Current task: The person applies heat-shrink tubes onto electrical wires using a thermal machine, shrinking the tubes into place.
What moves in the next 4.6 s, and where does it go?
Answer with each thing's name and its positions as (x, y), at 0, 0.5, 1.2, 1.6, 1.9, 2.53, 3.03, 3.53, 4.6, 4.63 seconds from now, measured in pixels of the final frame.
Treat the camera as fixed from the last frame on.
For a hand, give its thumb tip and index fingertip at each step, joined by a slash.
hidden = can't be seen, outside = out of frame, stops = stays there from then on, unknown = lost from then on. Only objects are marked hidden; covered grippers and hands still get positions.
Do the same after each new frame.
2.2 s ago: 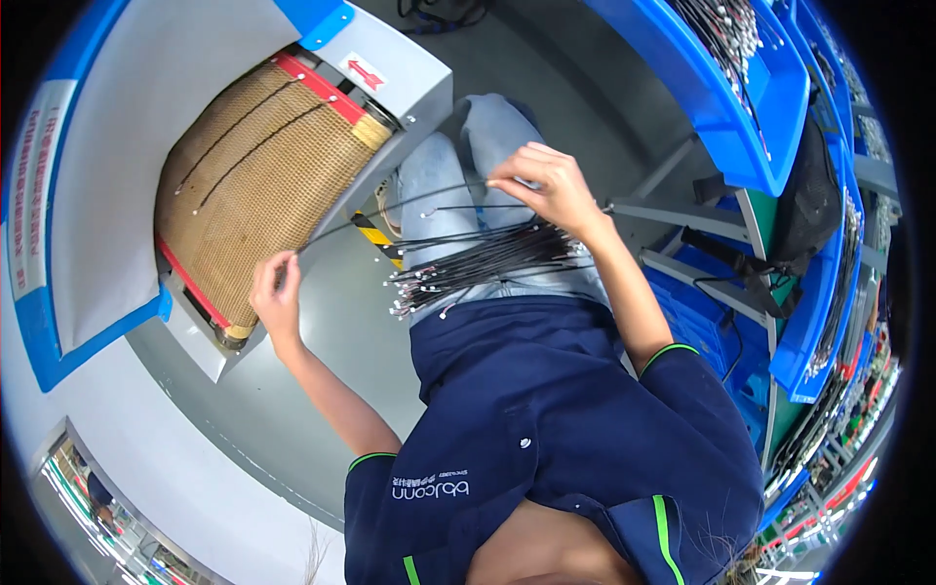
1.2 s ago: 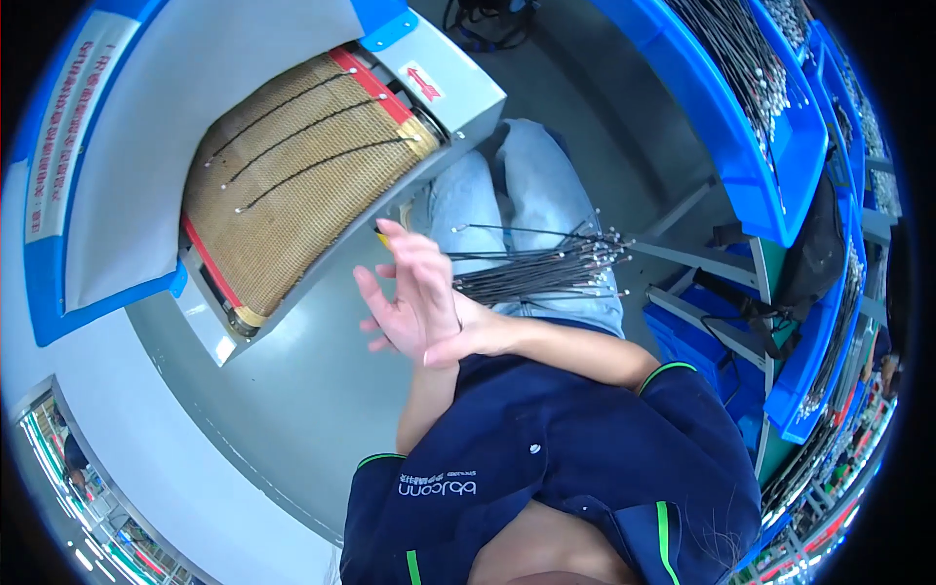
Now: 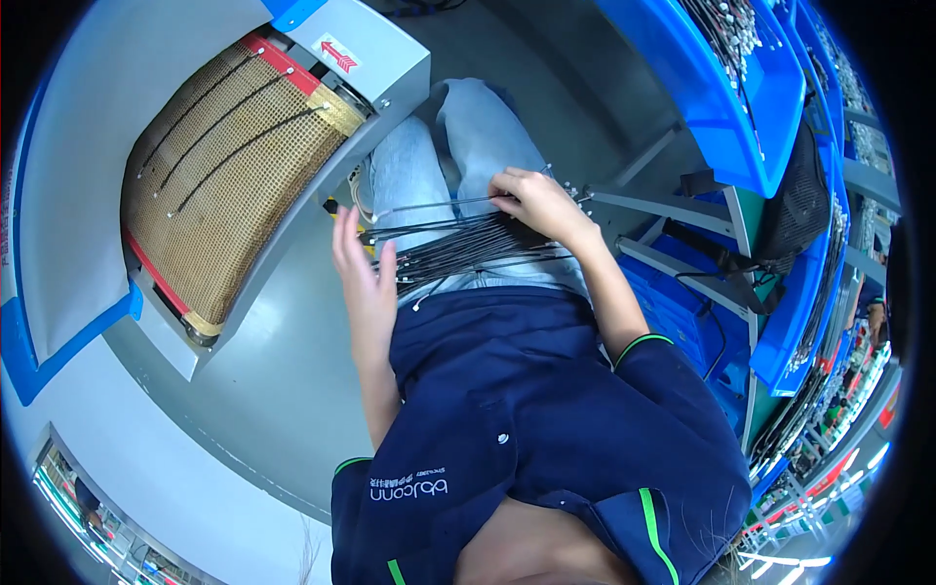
black wire with white connectors: (446, 203) (462, 229) (517, 208) (508, 222) (506, 227) (503, 228) (504, 227) (491, 230) (462, 205) (464, 204)
left hand: (389, 239)/(365, 212) (386, 256)/(389, 250) (446, 259)/(445, 248) (448, 256)/(448, 248) (458, 266)/(453, 254) (449, 255)/(442, 246) (445, 257)/(444, 247) (443, 256)/(444, 250) (380, 259)/(377, 254) (375, 259)/(372, 254)
right hand: (496, 203)/(499, 195) (565, 196)/(562, 187) (487, 251)/(480, 240) (480, 258)/(467, 247) (477, 253)/(468, 241) (469, 252)/(462, 239) (468, 255)/(464, 242) (478, 252)/(474, 242) (572, 197)/(571, 188) (574, 197)/(573, 187)

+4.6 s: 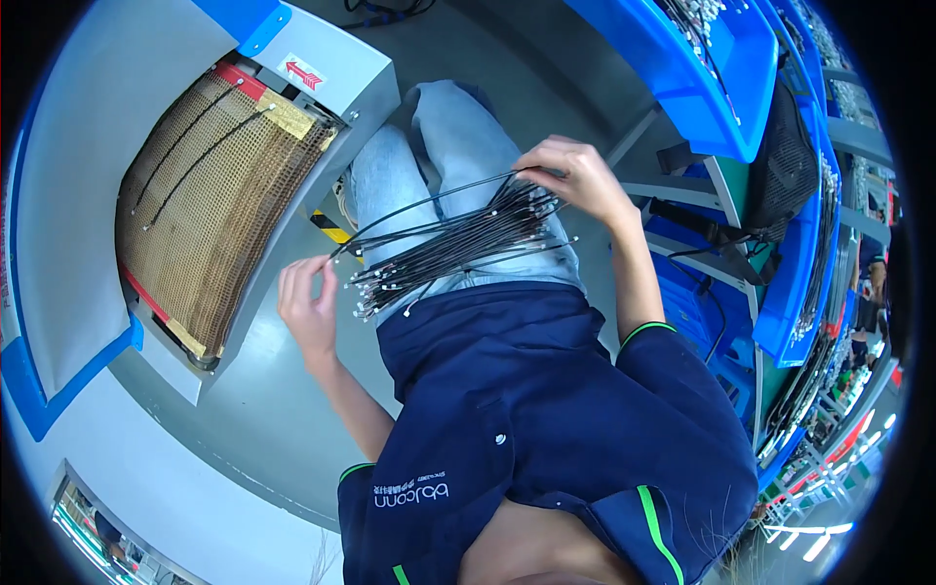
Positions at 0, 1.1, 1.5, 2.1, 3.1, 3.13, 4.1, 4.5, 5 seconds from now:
black wire with white connectors: (424, 200) (404, 214) (395, 236) (149, 221) (205, 167) stops
black wire with white connectors: hidden hidden hidden (328, 280) (410, 218) (412, 218) (444, 214) stops
left hand: (331, 263)/(326, 259) (310, 287)/(303, 283) (294, 291)/(287, 287) (120, 276)/(118, 274) (315, 238)/(310, 219) (322, 238)/(317, 219) (390, 238)/(382, 227) (385, 242)/(381, 235) (382, 244)/(378, 237)
right hand: (521, 177)/(518, 167) (510, 189)/(510, 181) (502, 206)/(504, 196) (216, 179)/(212, 168) (437, 213)/(433, 204) (440, 212)/(436, 204) (406, 233)/(402, 224) (404, 238)/(400, 226) (416, 233)/(409, 223)

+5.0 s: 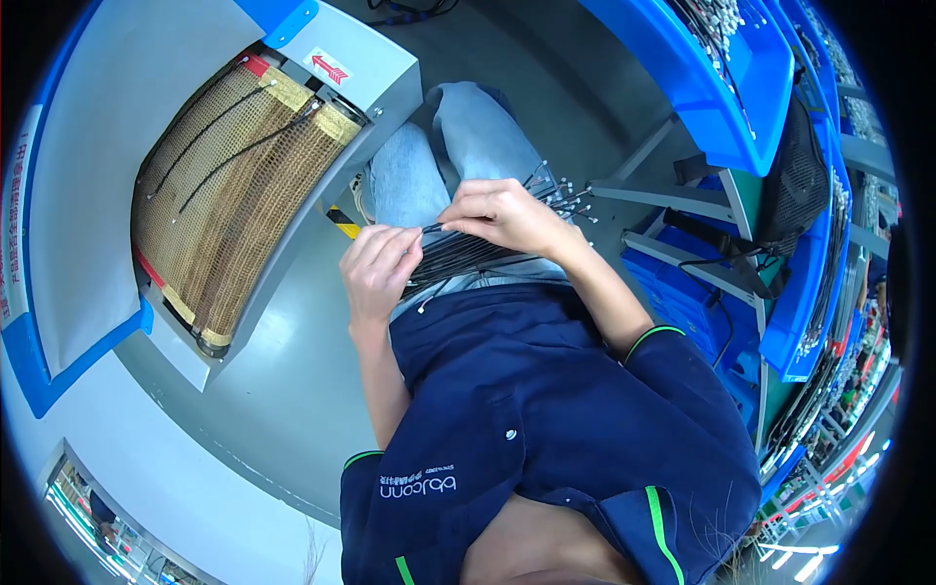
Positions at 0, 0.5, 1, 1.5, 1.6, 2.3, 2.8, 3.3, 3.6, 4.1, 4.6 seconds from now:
black wire with white connectors: (471, 216) (451, 211) (424, 194) (429, 210) (430, 210) (182, 215) (164, 205) (236, 156) stops
black wire with white connectors: hidden hidden hidden hidden hidden (372, 254) (372, 254) (415, 228) (440, 226) (423, 227) (509, 204)
left hand: (415, 238)/(413, 231) (390, 241)/(388, 234) (322, 261)/(318, 256) (321, 271)/(317, 266) (321, 272)/(317, 267) (154, 267)/(150, 264) (139, 251)/(132, 246) (318, 241)/(317, 230) (345, 245)/(352, 241) (325, 255)/(331, 253) (426, 237)/(428, 230)
right hand: (450, 229)/(444, 218) (474, 209)/(472, 200) (525, 171)/(523, 164) (530, 183)/(530, 177) (529, 185)/(530, 178) (282, 163)/(280, 154) (237, 164)/(232, 151) (433, 229)/(430, 219) (450, 224)/(453, 217) (500, 208)/(498, 201) (466, 228)/(457, 217)

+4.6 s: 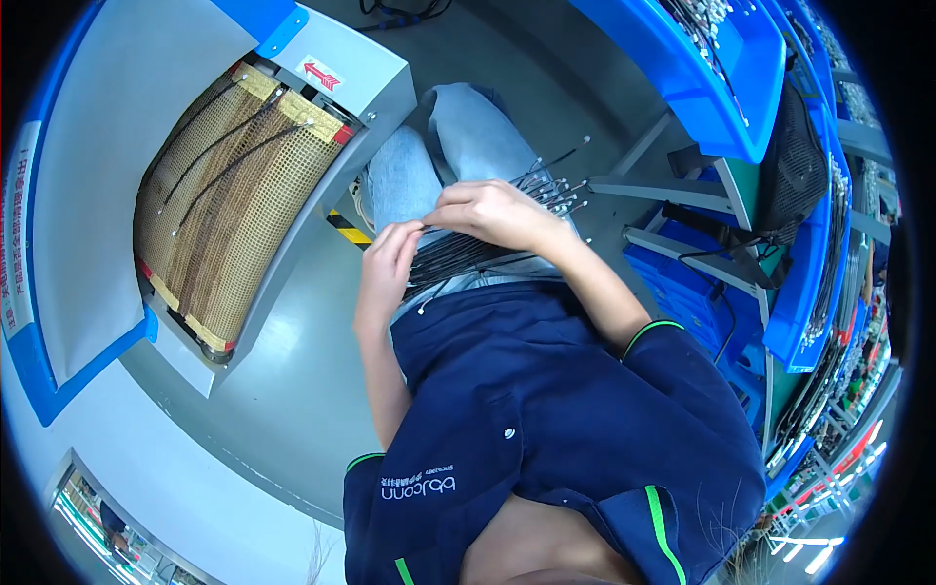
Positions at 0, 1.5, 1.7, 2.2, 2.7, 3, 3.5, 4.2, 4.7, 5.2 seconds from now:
black wire with white connectors: (490, 197) (480, 212) (480, 215) (468, 219) (461, 214) (439, 199) (429, 204) (410, 213) (219, 208) (165, 188)
left hand: (408, 234)/(411, 227) (418, 237)/(415, 228) (416, 236)/(414, 228) (420, 236)/(419, 228) (412, 239)/(408, 235) (349, 255)/(344, 251) (324, 266)/(318, 263) (306, 268)/(299, 265) (154, 269)/(150, 267) (125, 248)/(122, 248)

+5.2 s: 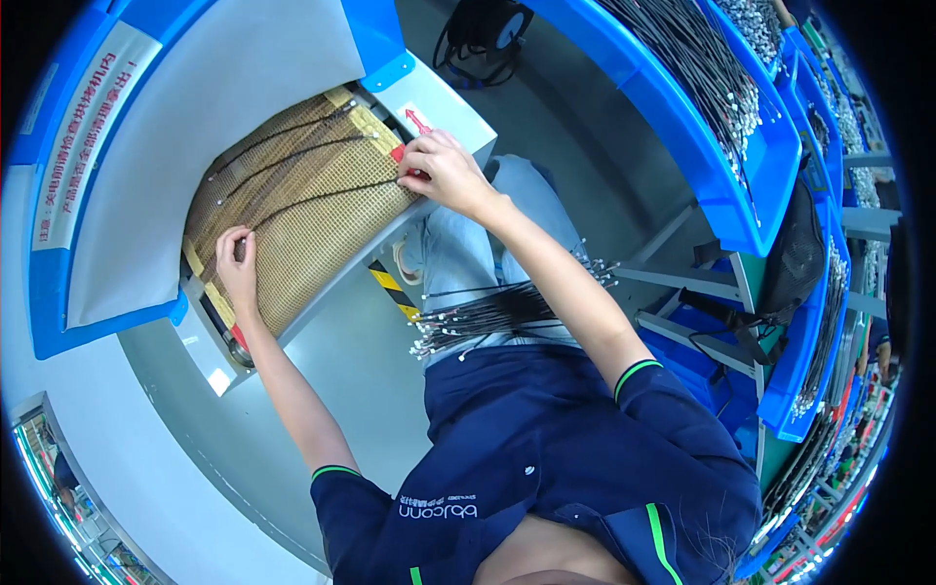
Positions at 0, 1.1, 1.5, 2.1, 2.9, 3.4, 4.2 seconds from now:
black wire with white connectors: (322, 196) (376, 189) stops
black wire with white connectors: hidden (557, 276) (615, 288) (635, 287) (592, 282) (589, 282) (578, 280)
left hand: (251, 234)/(246, 233) (510, 286)/(506, 282) (586, 299)/(580, 295) (602, 301)/(600, 294) (548, 294)/(554, 286) stops
right hand: (407, 182)/(409, 174) (586, 275)/(581, 269) (629, 293)/(621, 283) (630, 302)/(624, 293) (582, 289)/(576, 282) stops

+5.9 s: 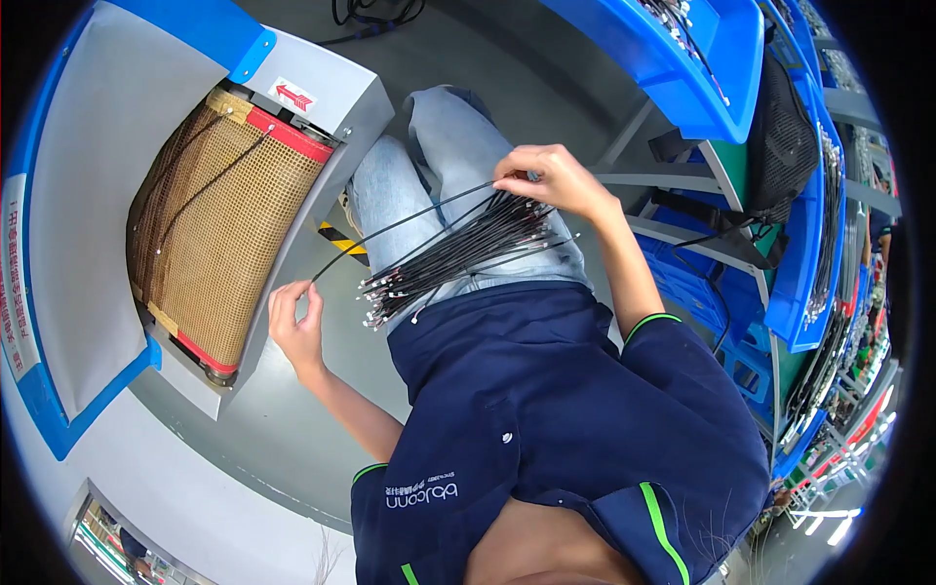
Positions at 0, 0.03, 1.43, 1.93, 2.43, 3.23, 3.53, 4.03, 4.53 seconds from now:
black wire with white connectors: (402, 221) (403, 221) (179, 221) (217, 200) stops
black wire with white connectors: hidden hidden hidden hidden (433, 228) (427, 234) (432, 223) (457, 225) (456, 233)
left hand: (311, 288)/(305, 282) (311, 288)/(305, 283) (137, 286)/(134, 286) (229, 271)/(231, 266) (359, 260)/(357, 252) (357, 262)/(355, 252) (362, 257)/(364, 251) (390, 264)/(384, 254) (391, 260)/(387, 253)
right hand: (500, 185)/(499, 175) (500, 185)/(500, 176) (209, 182)/(204, 170) (419, 201)/(416, 194) (447, 210)/(442, 205) (427, 231)/(422, 222) (403, 245)/(392, 234) (408, 258)/(407, 244) (408, 257)/(406, 245)

